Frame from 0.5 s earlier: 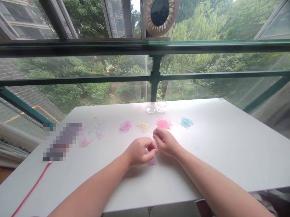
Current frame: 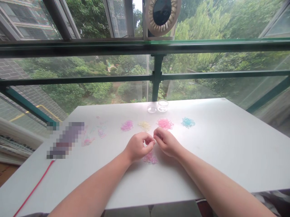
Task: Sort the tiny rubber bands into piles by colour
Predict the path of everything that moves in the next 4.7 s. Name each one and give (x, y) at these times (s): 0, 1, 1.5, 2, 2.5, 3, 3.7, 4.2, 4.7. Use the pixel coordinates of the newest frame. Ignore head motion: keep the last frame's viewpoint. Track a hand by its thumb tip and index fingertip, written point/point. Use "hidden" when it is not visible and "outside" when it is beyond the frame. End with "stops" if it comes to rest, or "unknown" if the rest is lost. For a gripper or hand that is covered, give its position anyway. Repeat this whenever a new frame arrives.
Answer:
tiny yellow rubber band: (155, 140) (155, 139) (146, 133) (144, 129) (145, 128) hidden hidden hidden hidden
tiny purple rubber band: hidden hidden hidden hidden hidden hidden (152, 150) (156, 141) (153, 136)
left hand: (153, 144)/(153, 147) (154, 144)/(155, 143) (145, 134)/(146, 135) (143, 130)/(143, 130) (143, 129)/(145, 128) (149, 147)/(151, 147) (147, 146)/(148, 148) (148, 147)/(150, 150) (152, 139)/(152, 138)
right hand: (156, 138)/(156, 139) (158, 137)/(158, 138) (156, 137)/(156, 139) (157, 140)/(156, 142) (155, 152)/(154, 150) (156, 148)/(156, 150) (159, 150)/(154, 151) (159, 142)/(158, 144) (155, 135)/(155, 137)

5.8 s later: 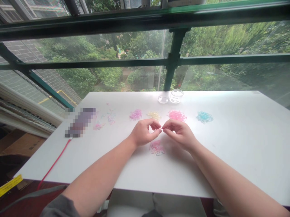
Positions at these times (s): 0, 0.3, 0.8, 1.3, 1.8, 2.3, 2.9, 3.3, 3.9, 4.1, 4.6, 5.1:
tiny purple rubber band: (162, 129) (162, 129) (164, 130) (161, 129) (163, 130) (161, 129) (159, 130) (160, 130) (133, 115) (134, 114) (133, 113) hidden
left hand: (160, 131)/(161, 130) (160, 131)/(160, 131) (162, 133)/(161, 134) (159, 130)/(159, 131) (160, 132)/(159, 132) (156, 129)/(156, 130) (155, 130)/(155, 131) (157, 132)/(158, 132) (133, 115)/(134, 114) (133, 115)/(134, 114) (133, 113)/(134, 112) (147, 124)/(148, 123)
right hand: (165, 130)/(164, 130) (165, 130)/(164, 131) (166, 127)/(167, 129) (166, 130)/(165, 132) (169, 129)/(168, 131) (169, 130)/(168, 133) (166, 131)/(167, 135) (165, 132)/(165, 135) (167, 130)/(168, 132) (167, 130)/(167, 132) (167, 130)/(167, 131) (167, 152)/(166, 149)

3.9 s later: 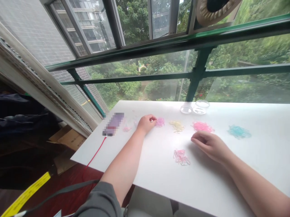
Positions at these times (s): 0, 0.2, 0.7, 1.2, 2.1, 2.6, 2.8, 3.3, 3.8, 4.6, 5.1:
tiny blue rubber band: hidden hidden hidden hidden hidden (191, 151) (185, 143) (185, 141) (185, 140) (184, 139) (191, 135)
left hand: (156, 121)/(157, 121) (156, 122)/(157, 121) (156, 120)/(157, 119) (171, 131)/(171, 130) (175, 152)/(179, 150) (175, 150)/(182, 149) (178, 143)/(183, 141) (184, 142)/(185, 142) (184, 141)/(184, 141) (182, 140)/(182, 142) (182, 140)/(181, 142)
right hand: (193, 140)/(194, 142) (192, 139)/(193, 142) (192, 139)/(192, 141) (193, 162)/(192, 159) (194, 162)/(190, 165) (196, 151)/(194, 153) (190, 145)/(188, 147) (186, 143)/(187, 146) (190, 142)/(189, 144) (190, 141)/(189, 143) (198, 132)/(199, 133)

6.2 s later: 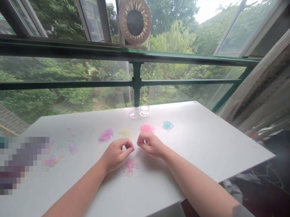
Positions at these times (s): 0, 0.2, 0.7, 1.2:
tiny blue rubber band: (137, 145) (143, 140) (170, 125) (172, 124)
left hand: (133, 149)/(132, 151) (133, 150)/(133, 151) (129, 150)/(130, 151) (127, 151)/(128, 152)
right hand: (141, 143)/(140, 146) (148, 140)/(146, 142) (172, 126)/(170, 126) (176, 125)/(172, 124)

